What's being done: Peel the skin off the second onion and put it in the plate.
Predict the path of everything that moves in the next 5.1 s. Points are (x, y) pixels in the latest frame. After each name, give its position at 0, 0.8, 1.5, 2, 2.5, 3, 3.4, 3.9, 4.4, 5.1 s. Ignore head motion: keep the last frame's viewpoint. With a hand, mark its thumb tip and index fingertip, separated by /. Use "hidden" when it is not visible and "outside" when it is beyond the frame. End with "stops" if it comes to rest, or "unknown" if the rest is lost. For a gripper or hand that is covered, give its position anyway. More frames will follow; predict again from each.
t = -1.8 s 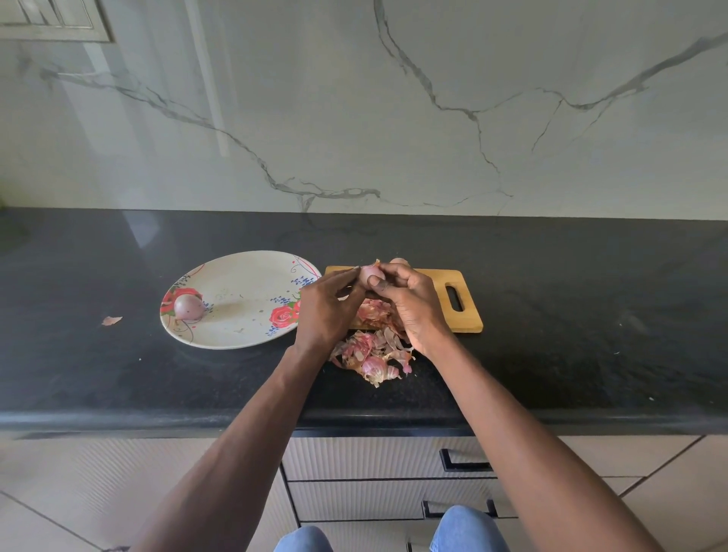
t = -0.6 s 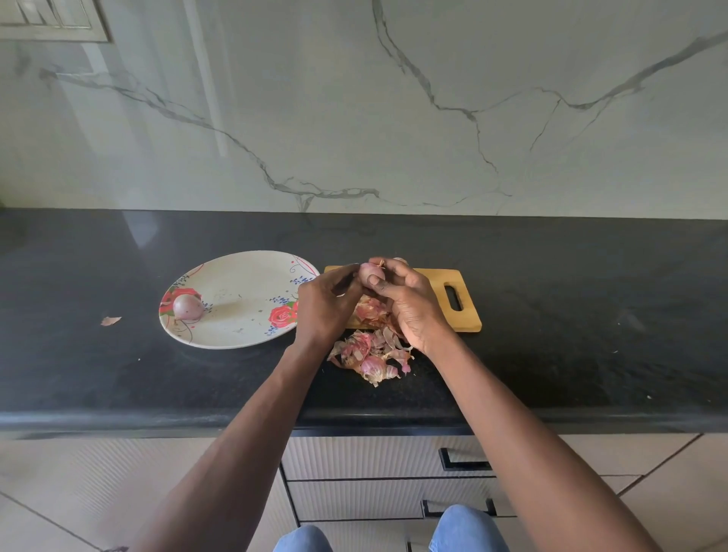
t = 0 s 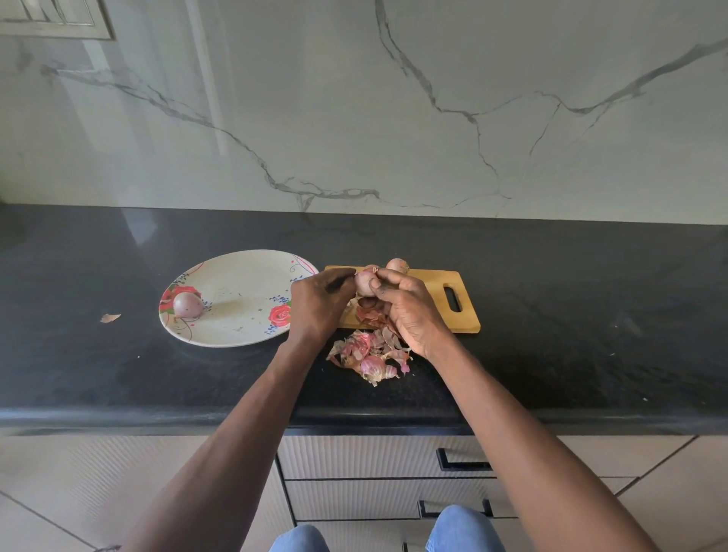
small pink onion: (367, 281) (376, 272) (370, 279) (368, 279) (374, 281) (374, 277) (374, 272) (383, 268) (371, 273) (374, 275)
left hand: (352, 281)/(353, 270) (364, 282)/(359, 265) (363, 280)/(359, 267) (351, 275)/(350, 267) (357, 277)/(356, 272) (349, 273)/(346, 271) (336, 277)/(335, 261) (355, 267)/(347, 259) (355, 272)/(354, 281) (344, 277)/(342, 272)
right hand: (367, 284)/(358, 276) (369, 283)/(374, 259) (371, 286)/(372, 273) (371, 289)/(364, 267) (361, 282)/(365, 271) (369, 286)/(368, 266) (377, 281)/(377, 264) (380, 278)/(381, 257) (367, 283)/(370, 261) (368, 286)/(369, 265)

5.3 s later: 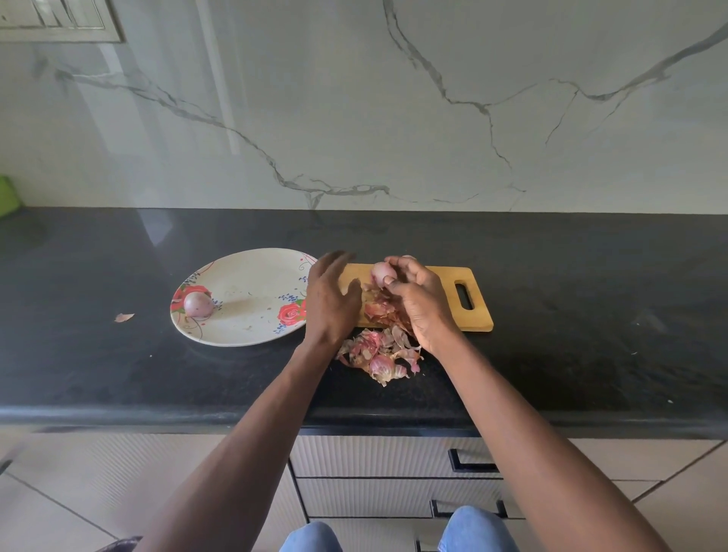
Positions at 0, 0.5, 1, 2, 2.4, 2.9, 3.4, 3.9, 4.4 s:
left hand: (358, 282)/(357, 257) (372, 280)/(369, 266) (374, 281)/(366, 261) (369, 283)/(367, 269) (369, 279)/(367, 272) (356, 276)/(359, 271) (362, 276)/(364, 271) (371, 283)/(370, 270) (370, 280)/(369, 271)

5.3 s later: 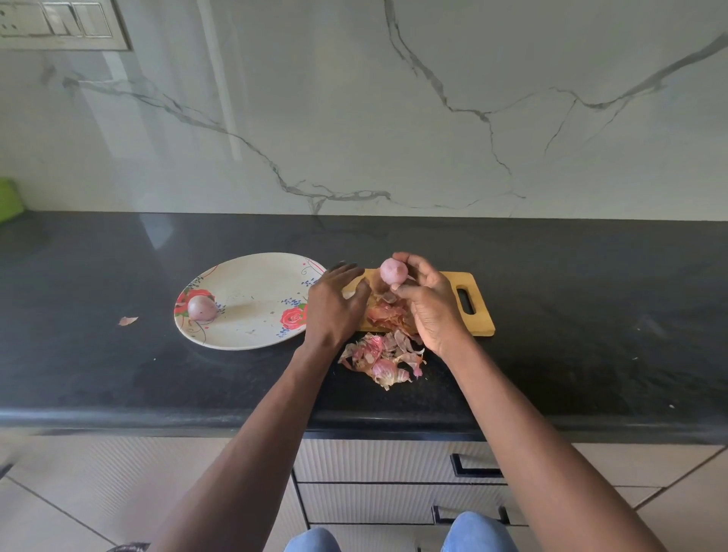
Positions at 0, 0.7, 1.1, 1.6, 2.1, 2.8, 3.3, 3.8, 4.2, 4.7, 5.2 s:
small pink onion: (394, 271) (382, 282) (379, 281) (382, 277) (384, 279) (387, 275) (385, 279) (385, 276) stops
left hand: (369, 282)/(362, 270) (374, 282)/(373, 275) (370, 277)/(364, 273) (354, 280)/(353, 268) (367, 279)/(369, 279) (363, 279)/(362, 260) (377, 282)/(381, 272) (363, 282)/(365, 272) (372, 278)/(370, 270) (349, 268)/(351, 264) (391, 283)/(392, 262)
right hand: (391, 295)/(390, 261) (375, 293)/(377, 272) (376, 293)/(376, 270) (387, 286)/(383, 265) (384, 286)/(385, 271) (383, 290)/(384, 262) (381, 291)/(381, 269) (387, 286)/(382, 269) (389, 277)/(381, 277) (402, 271)/(387, 275) (402, 271)/(385, 277)

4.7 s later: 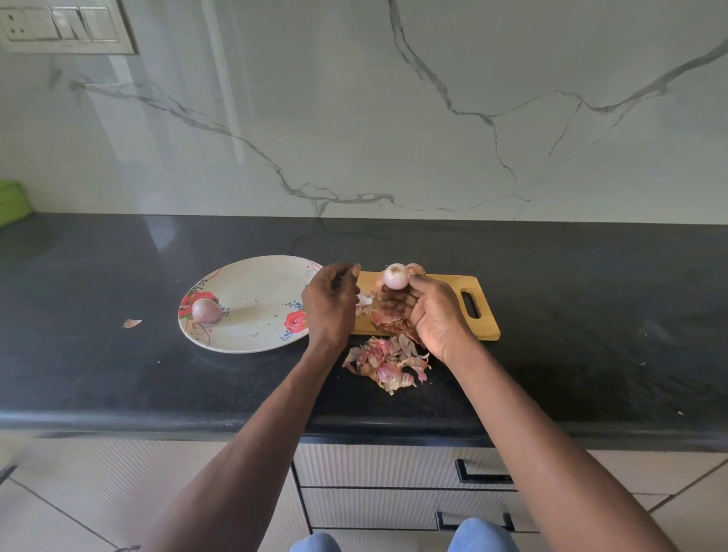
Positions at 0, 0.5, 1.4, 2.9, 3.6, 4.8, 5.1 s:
small pink onion: (396, 277) (395, 280) (387, 285) (372, 273) (378, 278) (374, 283) (383, 283)
left hand: (354, 271)/(356, 267) (396, 286)/(397, 266) (386, 287)/(386, 270) (356, 270)/(367, 272) (371, 274)/(382, 270) (375, 269)/(372, 279) (375, 267)/(379, 277)
right hand: (407, 275)/(392, 278) (407, 275)/(390, 280) (399, 269)/(397, 296) (398, 282)/(402, 285) (392, 281)/(385, 288) (398, 274)/(399, 267) (402, 287)/(394, 277)

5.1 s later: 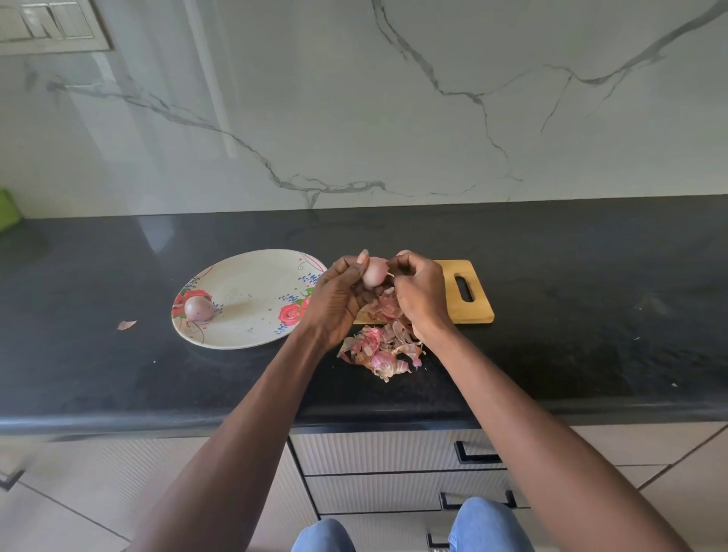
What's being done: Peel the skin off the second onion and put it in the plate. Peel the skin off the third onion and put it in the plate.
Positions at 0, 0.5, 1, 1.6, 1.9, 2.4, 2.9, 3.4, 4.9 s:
small pink onion: (374, 271) (358, 260) (358, 275) (253, 287) (218, 277) (213, 287) stops
orange-skinned onion: (382, 270) (382, 270) (382, 270) (382, 270) (382, 270) (382, 270) (382, 270) (382, 270) (382, 234)
left hand: (365, 255)/(370, 266) (344, 249)/(366, 260) (344, 268)/(345, 276) (136, 301)/(155, 299) (151, 304)/(160, 291) (148, 302)/(158, 292) (238, 301)/(240, 287) (366, 253)/(369, 239) (373, 236)/(381, 232)
right hand: (394, 275)/(386, 265) (398, 263)/(393, 248) (363, 269)/(364, 261) (242, 293)/(240, 276) (211, 282)/(212, 263) (213, 284)/(211, 266) (295, 287)/(275, 284) (434, 253)/(426, 238) (390, 236)/(386, 239)

